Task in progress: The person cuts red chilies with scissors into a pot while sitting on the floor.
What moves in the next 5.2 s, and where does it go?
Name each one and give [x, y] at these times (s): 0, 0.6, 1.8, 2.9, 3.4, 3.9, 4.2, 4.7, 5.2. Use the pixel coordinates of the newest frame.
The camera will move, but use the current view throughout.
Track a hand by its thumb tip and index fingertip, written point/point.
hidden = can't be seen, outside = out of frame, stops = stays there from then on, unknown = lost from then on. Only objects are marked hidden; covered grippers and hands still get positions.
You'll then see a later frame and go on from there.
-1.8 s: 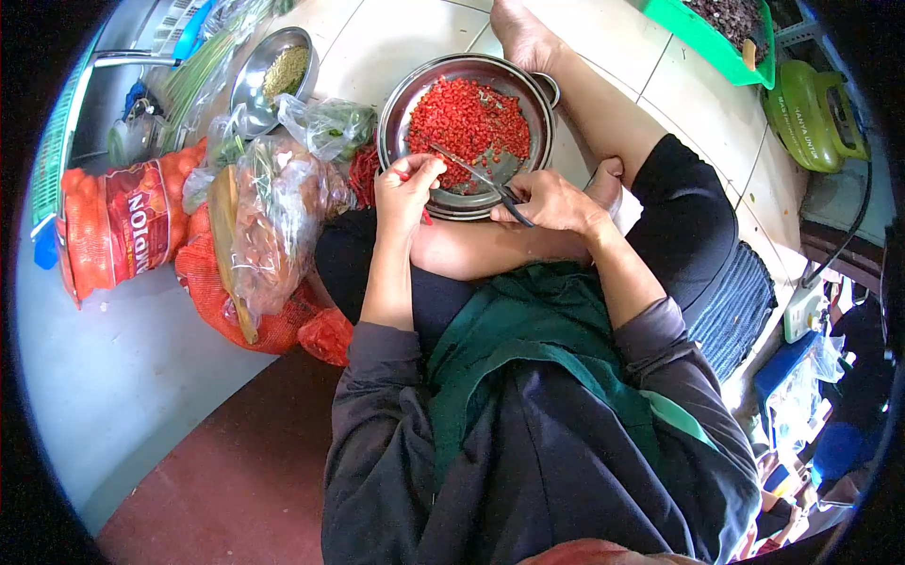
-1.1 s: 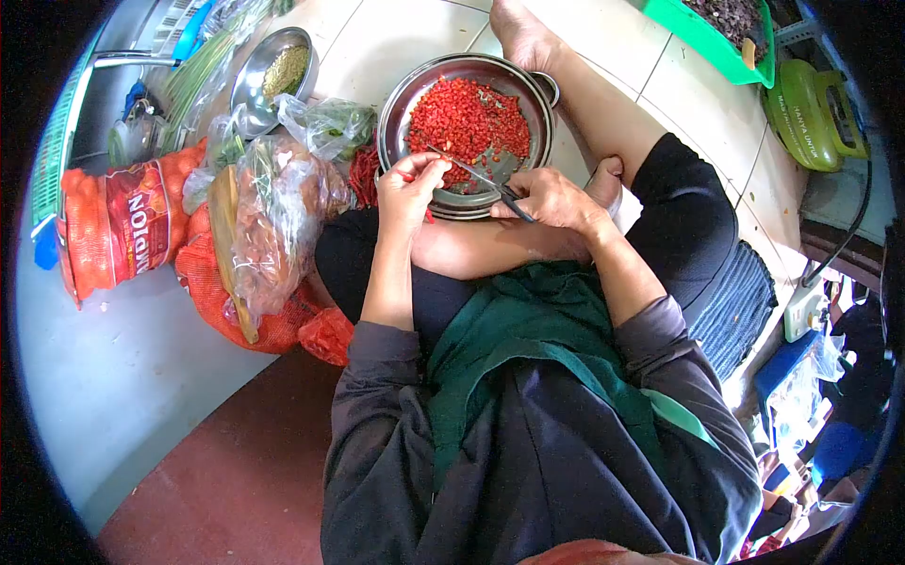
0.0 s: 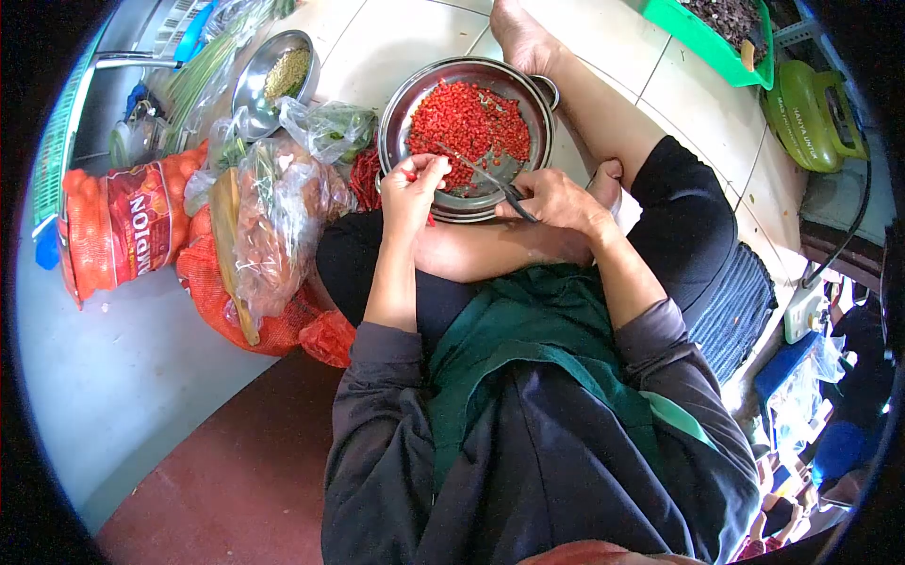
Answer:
handful of red chilies: [417, 175] [435, 179] [409, 163] [426, 177] stops
left hand: [443, 160]/[442, 162] [400, 144]/[415, 153] [419, 158]/[423, 148] [448, 164]/[445, 159] [445, 163]/[447, 161] [440, 159]/[442, 158] [448, 160]/[448, 161] [442, 159]/[441, 161] [442, 160]/[440, 160]
right hand: [499, 211]/[525, 204] [481, 213]/[496, 202] [491, 218]/[514, 219] [486, 217]/[517, 210] [488, 220]/[517, 212] stops

